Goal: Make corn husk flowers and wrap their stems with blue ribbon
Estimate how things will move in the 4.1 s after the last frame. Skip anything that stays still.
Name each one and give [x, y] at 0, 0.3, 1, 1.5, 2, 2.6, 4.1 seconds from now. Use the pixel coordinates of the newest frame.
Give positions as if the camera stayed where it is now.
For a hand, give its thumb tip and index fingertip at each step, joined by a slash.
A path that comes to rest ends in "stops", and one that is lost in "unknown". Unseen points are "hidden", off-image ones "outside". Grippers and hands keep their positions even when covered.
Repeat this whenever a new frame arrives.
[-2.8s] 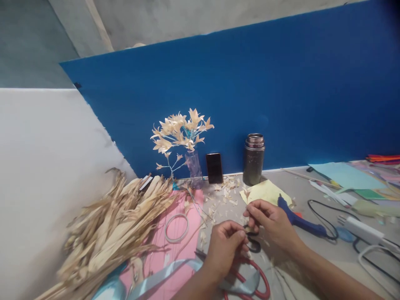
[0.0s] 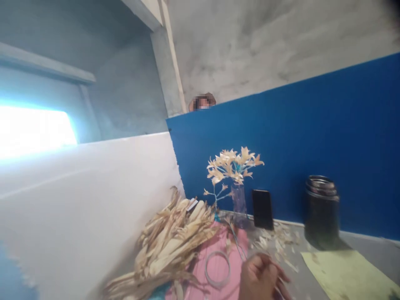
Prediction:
light blue ribbon with spool: [159, 293] [159, 293] [159, 293] [159, 293] [159, 293] [159, 293] outside
thin wire flower stem: hidden hidden hidden [286, 249] [296, 273] [238, 276] hidden

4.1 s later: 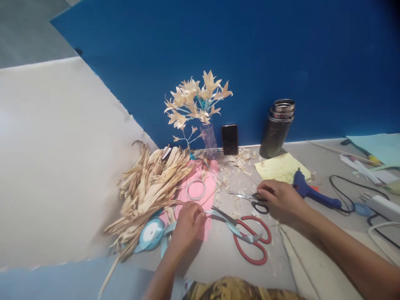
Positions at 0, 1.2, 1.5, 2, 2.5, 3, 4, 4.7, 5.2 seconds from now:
red-handled scissors: [244, 231] [250, 235] [252, 236] [258, 243] stops
black-handled scissors: [254, 201] [254, 201] [254, 201] [255, 202] [249, 226] [243, 231] [247, 226] stops
light blue ribbon with spool: [170, 228] [191, 207] [197, 209] [195, 211] [201, 205] [208, 211] [227, 207] [228, 205] [231, 208]
left hand: [202, 212]/[203, 218] [189, 210]/[185, 206] [190, 205]/[189, 206] [191, 206]/[186, 204] [197, 204]/[193, 202] [208, 208]/[203, 207] [234, 209]/[225, 209] [234, 204]/[225, 207] [237, 207]/[228, 211]

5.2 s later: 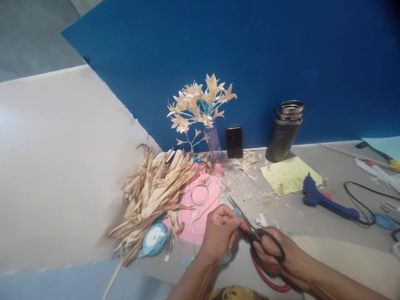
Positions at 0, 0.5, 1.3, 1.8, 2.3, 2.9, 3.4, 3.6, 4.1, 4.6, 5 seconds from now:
black-handled scissors: [255, 234] [283, 213] [265, 223] [257, 227] stops
blue hot glue gun: [324, 200] [324, 200] [324, 200] [324, 200] [324, 200] [324, 200] [324, 200] [317, 195] [326, 188] [356, 174] [321, 179]
light blue ribbon with spool: [236, 215] [189, 217] stops
short light blue ribbon piece: hidden [220, 233] [255, 215] [259, 210] [280, 212] [286, 204] [272, 186] [270, 171] [265, 168] [270, 166] [270, 171]
left hand: [242, 215]/[232, 219] [228, 220]/[222, 224] [259, 228]/[264, 232] [259, 212]/[260, 214] [275, 225]/[272, 222] [285, 211]/[291, 203] [273, 183]/[268, 188] [269, 167]/[266, 171] [261, 167]/[263, 169] [265, 167]/[269, 169] [264, 169]/[268, 171]
right hand: [264, 235]/[262, 253] [282, 215]/[279, 227] [271, 238]/[264, 233] [269, 210]/[261, 218] [286, 197]/[285, 201] [287, 194]/[290, 205] [329, 192]/[329, 192] [328, 205]/[324, 196] [333, 197]/[325, 193] [350, 176]/[336, 183] [317, 184]/[318, 191]

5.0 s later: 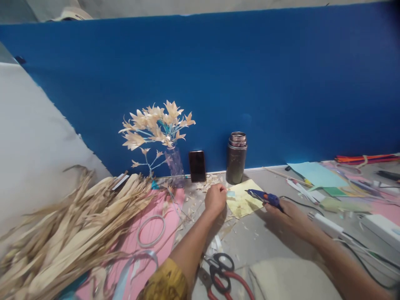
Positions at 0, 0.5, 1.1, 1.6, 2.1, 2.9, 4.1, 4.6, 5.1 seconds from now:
blue hot glue gun: [267, 198] [245, 195] [242, 192] [241, 196] [243, 193] [248, 191] [264, 198] [264, 205] [254, 216]
short light blue ribbon piece: [230, 195] [227, 195] [227, 197] [228, 197] [228, 197] [229, 196] [224, 192] [219, 192] [187, 200]
left hand: [225, 193]/[228, 195] [221, 194]/[224, 197] [220, 195]/[224, 197] [221, 195]/[224, 197] [222, 195]/[225, 197] [221, 195]/[225, 197] [219, 190]/[222, 192] [219, 184]/[217, 188] [191, 191]/[188, 187]
right hand: [265, 203]/[268, 210] [244, 199]/[247, 206] [244, 197]/[251, 209] [243, 200]/[250, 212] [247, 198]/[252, 210] [247, 196]/[252, 210] [260, 204]/[268, 204] [265, 211]/[266, 204] [249, 205]/[252, 212]

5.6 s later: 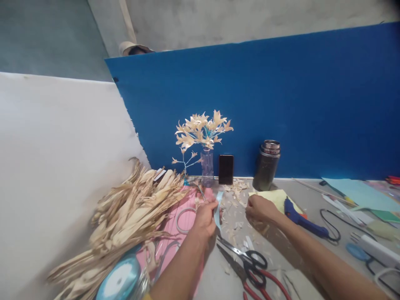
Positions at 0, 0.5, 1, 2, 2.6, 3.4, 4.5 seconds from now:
short light blue ribbon piece: [218, 209] [229, 213] [230, 213] [228, 217] [226, 220] [228, 218] [231, 217]
thin wire flower stem: [246, 207] [235, 220] [236, 221] [238, 218] [243, 216] [234, 224] [234, 223]
left hand: [221, 201]/[218, 200] [234, 206]/[230, 206] [235, 205]/[232, 205] [231, 204]/[228, 210] [227, 204]/[225, 209] [226, 201]/[226, 207] [233, 205]/[228, 205]
right hand: [250, 208]/[252, 211] [234, 217]/[238, 223] [237, 219]/[241, 225] [240, 217]/[243, 224] [244, 213]/[245, 219] [238, 225]/[241, 232] [238, 225]/[239, 231]

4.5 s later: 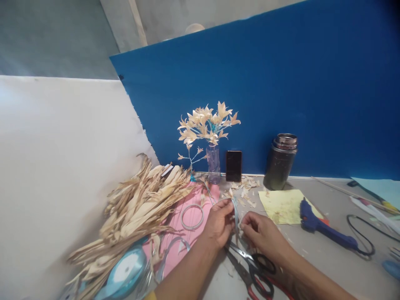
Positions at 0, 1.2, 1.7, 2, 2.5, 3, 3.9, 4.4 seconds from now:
blue hot glue gun: [322, 226] [322, 226] [314, 220] [317, 220] [316, 217] [373, 207] [324, 214] [327, 214]
short light blue ribbon piece: [236, 217] [233, 224] [237, 231] [247, 214] [254, 206] [252, 204] [268, 214] [267, 214]
thin wire flower stem: [239, 223] [242, 201] [244, 206] [254, 200] [261, 192] [262, 191] [282, 194] [283, 192]
left hand: [237, 205]/[233, 204] [240, 200]/[234, 203] [246, 209]/[240, 208] [255, 202]/[250, 200] [263, 192]/[256, 187] [264, 191]/[259, 188] [286, 198]/[278, 198] [284, 200]/[280, 197]
right hand: [243, 226]/[245, 232] [250, 206]/[249, 209] [321, 224]/[319, 222] [332, 233]/[327, 226] [330, 229]/[322, 216] [364, 213]/[356, 217] [320, 228]/[317, 227] [324, 227]/[323, 230]

